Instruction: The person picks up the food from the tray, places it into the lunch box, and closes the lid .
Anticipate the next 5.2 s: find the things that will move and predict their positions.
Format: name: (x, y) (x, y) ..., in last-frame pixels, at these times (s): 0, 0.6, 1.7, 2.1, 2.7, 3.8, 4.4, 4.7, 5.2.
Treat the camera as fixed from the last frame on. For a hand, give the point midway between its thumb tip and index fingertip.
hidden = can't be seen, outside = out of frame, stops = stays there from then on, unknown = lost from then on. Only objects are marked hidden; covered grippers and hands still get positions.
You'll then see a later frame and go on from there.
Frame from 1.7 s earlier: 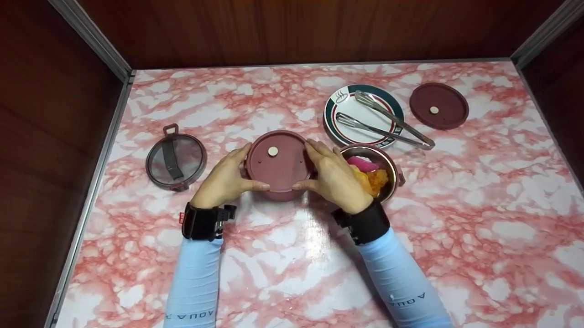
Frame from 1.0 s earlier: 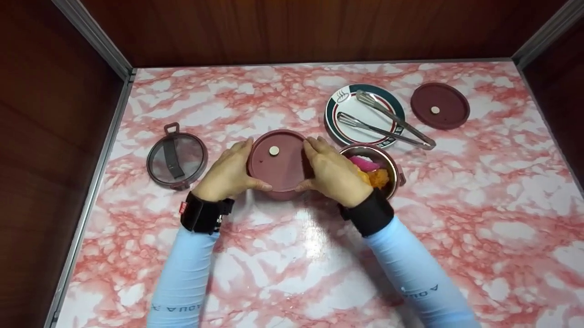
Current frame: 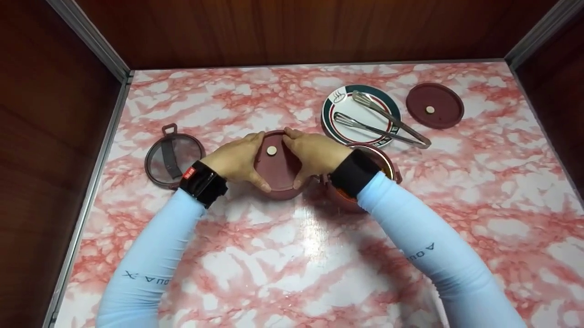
round maroon lid with white valve: (434, 106) (434, 106) (434, 106) (434, 106) (434, 106) (434, 111) (485, 108) (440, 123) (375, 160)
left hand: (274, 156) (272, 162) (273, 162) (270, 162) (272, 154) (341, 174) (341, 173) (342, 168) (342, 151)
right hand: (292, 159) (308, 161) (344, 128) (361, 150) (448, 113) (464, 118) (522, 113) (487, 121) (411, 139)

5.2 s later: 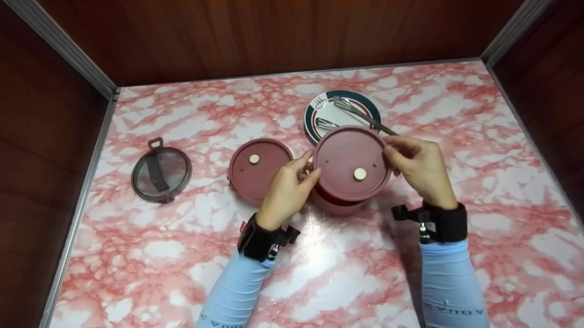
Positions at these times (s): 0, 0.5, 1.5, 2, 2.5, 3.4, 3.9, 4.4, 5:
round maroon lid with white valve: (352, 163) (349, 166) (346, 174) stops
left hand: (320, 156) (326, 166) (323, 178) (324, 180) (327, 178) stops
right hand: (387, 141) (381, 147) (374, 153) (375, 159) (380, 165) (369, 171) (370, 171) (370, 171) (364, 169)

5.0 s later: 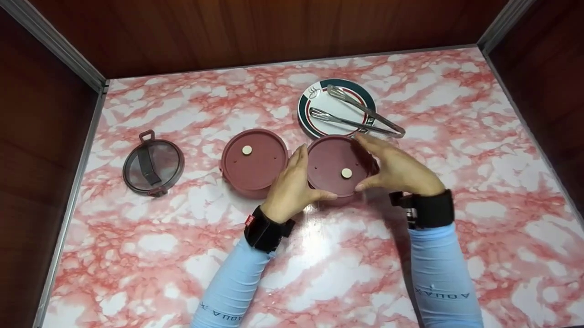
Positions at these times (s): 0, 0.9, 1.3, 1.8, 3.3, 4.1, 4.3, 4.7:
right hand: (358, 159) (352, 162) (350, 159) (349, 160) (365, 162) (365, 155) (367, 155) (370, 154)

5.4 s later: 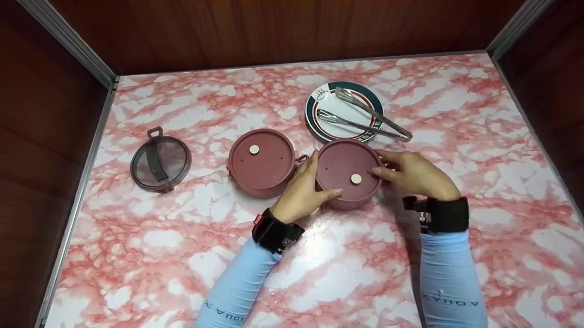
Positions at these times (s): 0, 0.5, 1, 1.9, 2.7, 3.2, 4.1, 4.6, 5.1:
maroon lunch box tier with lid on: (262, 162) (262, 162) (262, 162) (262, 162) (261, 162) (260, 162) (263, 144) (329, 144) (352, 159)
left hand: (332, 166) (333, 166) (320, 159) (240, 141) (241, 145) (240, 146) (238, 131) (297, 129) (325, 141)
right hand: (374, 159) (373, 158) (378, 156) (318, 152) (288, 151) (293, 150) (304, 126) (370, 122) (390, 134)

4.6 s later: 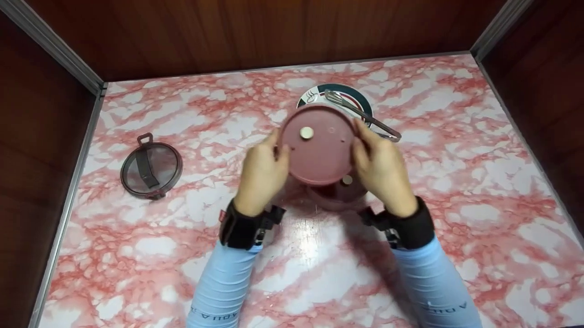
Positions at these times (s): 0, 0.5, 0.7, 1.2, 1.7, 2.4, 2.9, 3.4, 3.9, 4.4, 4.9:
maroon lunch box tier with lid on: (318, 146) (342, 160) (344, 161) (345, 160) (341, 161) (317, 166) stops
maroon steel-lined lunch box tier with food: (339, 194) (339, 194) (339, 194) (339, 194) (339, 197) (315, 203) stops
left hand: (288, 132) (315, 144) (317, 145) (315, 147) (314, 148) (290, 152) stops
right hand: (359, 123) (378, 135) (378, 135) (377, 138) (375, 138) (353, 143) (349, 146) (369, 158) (360, 165) (363, 166) (353, 145)

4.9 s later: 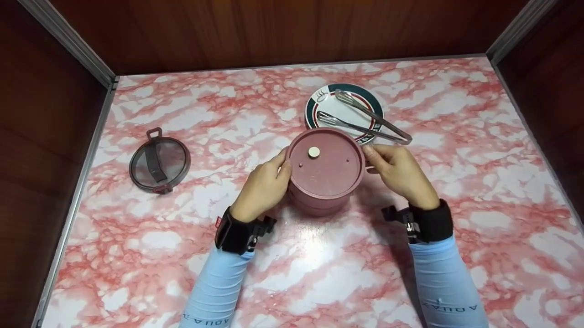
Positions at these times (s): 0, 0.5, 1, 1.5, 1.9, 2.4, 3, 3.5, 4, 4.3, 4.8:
left hand: (297, 149) (296, 147) (296, 147) (296, 145) (296, 146) (296, 145) (312, 154) (316, 156) (321, 157) (320, 157) (316, 161)
right hand: (363, 146) (363, 153) (365, 157) (365, 144) (359, 146) (359, 145) (352, 164) (349, 158) (339, 160) (338, 160) (354, 156)

